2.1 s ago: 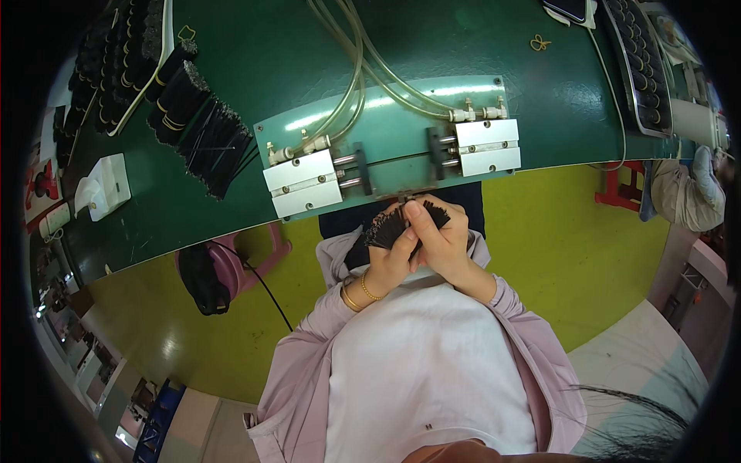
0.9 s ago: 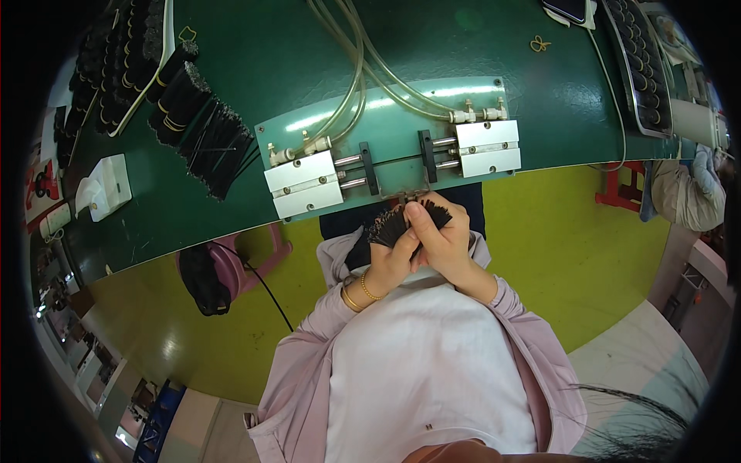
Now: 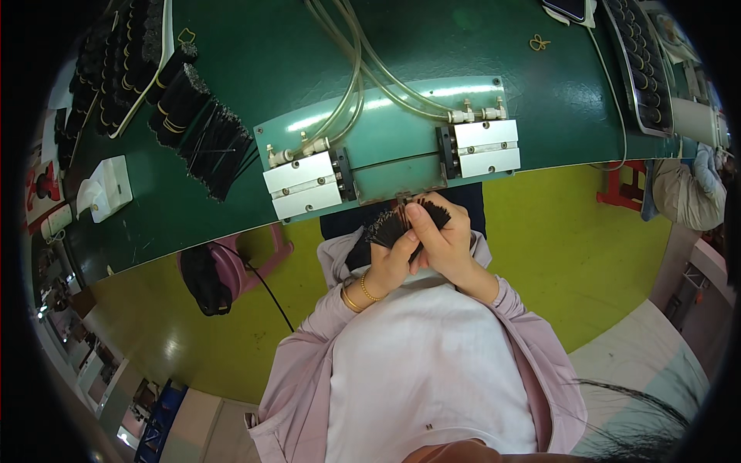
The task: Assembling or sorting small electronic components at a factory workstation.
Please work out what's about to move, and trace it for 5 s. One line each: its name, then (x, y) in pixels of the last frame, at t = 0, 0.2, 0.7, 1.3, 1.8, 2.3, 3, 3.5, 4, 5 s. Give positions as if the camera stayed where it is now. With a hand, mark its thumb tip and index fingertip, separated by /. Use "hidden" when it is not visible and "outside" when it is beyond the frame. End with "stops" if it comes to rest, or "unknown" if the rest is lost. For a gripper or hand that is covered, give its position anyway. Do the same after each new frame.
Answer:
left hand: (413, 226)/(422, 234) (413, 224)/(422, 234) (416, 227)/(422, 231) (412, 228)/(423, 224) (416, 225)/(421, 218) (413, 223)/(419, 219) (418, 231)/(425, 226) (411, 228)/(416, 219) (411, 226)/(417, 219) (414, 228)/(423, 233)

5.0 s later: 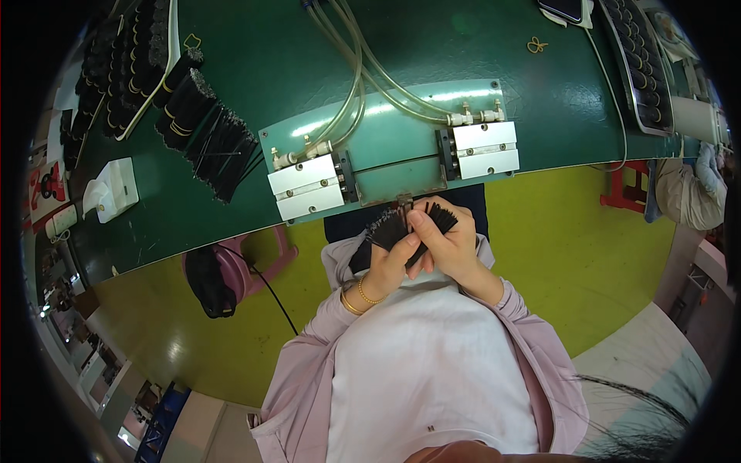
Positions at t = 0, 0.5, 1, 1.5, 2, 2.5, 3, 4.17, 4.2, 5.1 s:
left hand: (415, 230)/(424, 235) (411, 227)/(420, 225) (414, 231)/(422, 220) (414, 229)/(421, 223) (416, 232)/(424, 219) (414, 230)/(419, 217) (414, 229)/(421, 217) (417, 227)/(426, 222) (417, 227)/(425, 222) (416, 231)/(426, 239)

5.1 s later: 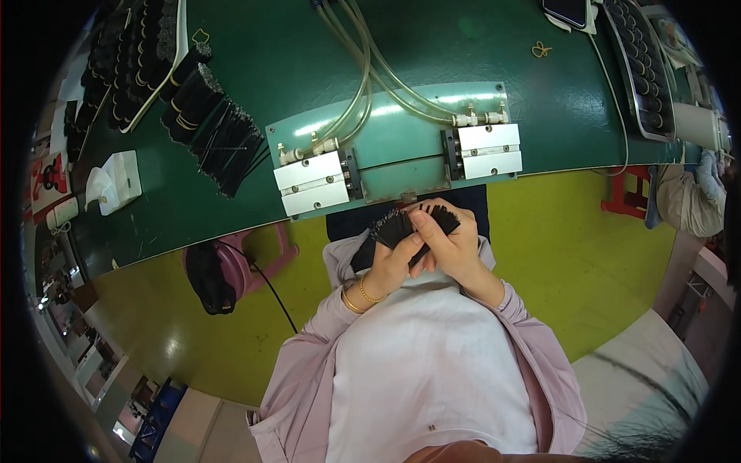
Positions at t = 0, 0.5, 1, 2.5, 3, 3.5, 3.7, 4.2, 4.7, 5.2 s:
left hand: (420, 230)/(429, 238) (416, 232)/(428, 238) (416, 226)/(426, 228) (418, 229)/(428, 221) (417, 229)/(422, 213) (415, 228)/(421, 206) (415, 227)/(422, 208) (416, 228)/(424, 209) (416, 226)/(424, 206) (416, 230)/(428, 232)

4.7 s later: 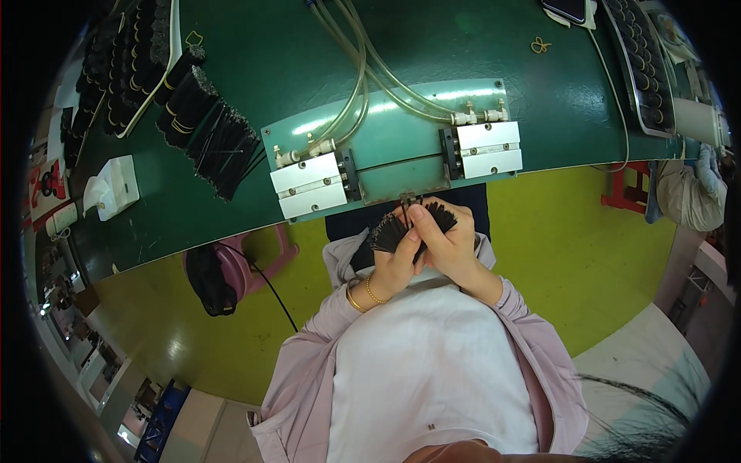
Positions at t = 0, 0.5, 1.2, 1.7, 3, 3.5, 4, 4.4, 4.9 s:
bundle of short black wires: (411, 231) (415, 237) (419, 250) (420, 250) (428, 258) (429, 257) (428, 257) (425, 247) (411, 236)
left hand: (414, 226)/(423, 205) (415, 230)/(427, 231) (418, 246)/(422, 265) (420, 247)/(419, 270) (429, 258)/(422, 273) (429, 258)/(419, 274) (428, 256)/(420, 277) (429, 245)/(437, 245) (419, 230)/(427, 230)
right hand: (415, 210)/(407, 219) (429, 220)/(419, 215) (459, 235)/(460, 215) (464, 236)/(459, 215) (467, 240)/(454, 217) (490, 254)/(477, 229) (485, 252)/(472, 224) (434, 248)/(413, 228) (415, 214)/(403, 224)

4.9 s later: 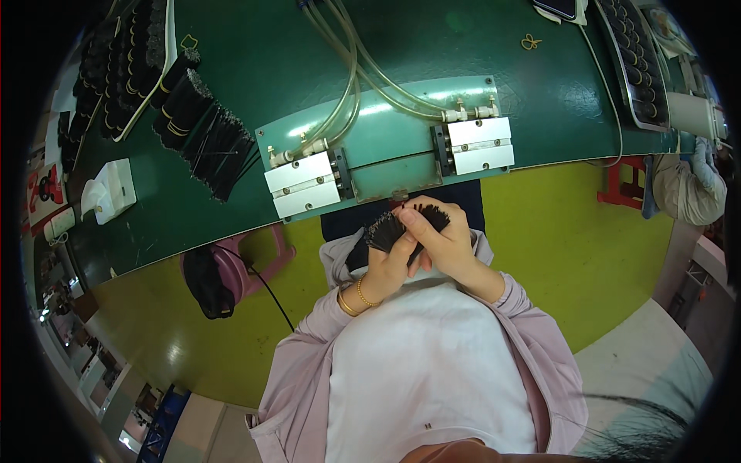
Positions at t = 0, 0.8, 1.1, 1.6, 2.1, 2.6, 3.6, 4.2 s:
left hand: (413, 227)/(421, 227) (414, 222)/(423, 231) (411, 223)/(420, 230) (414, 228)/(427, 228) (410, 224)/(417, 205) stops

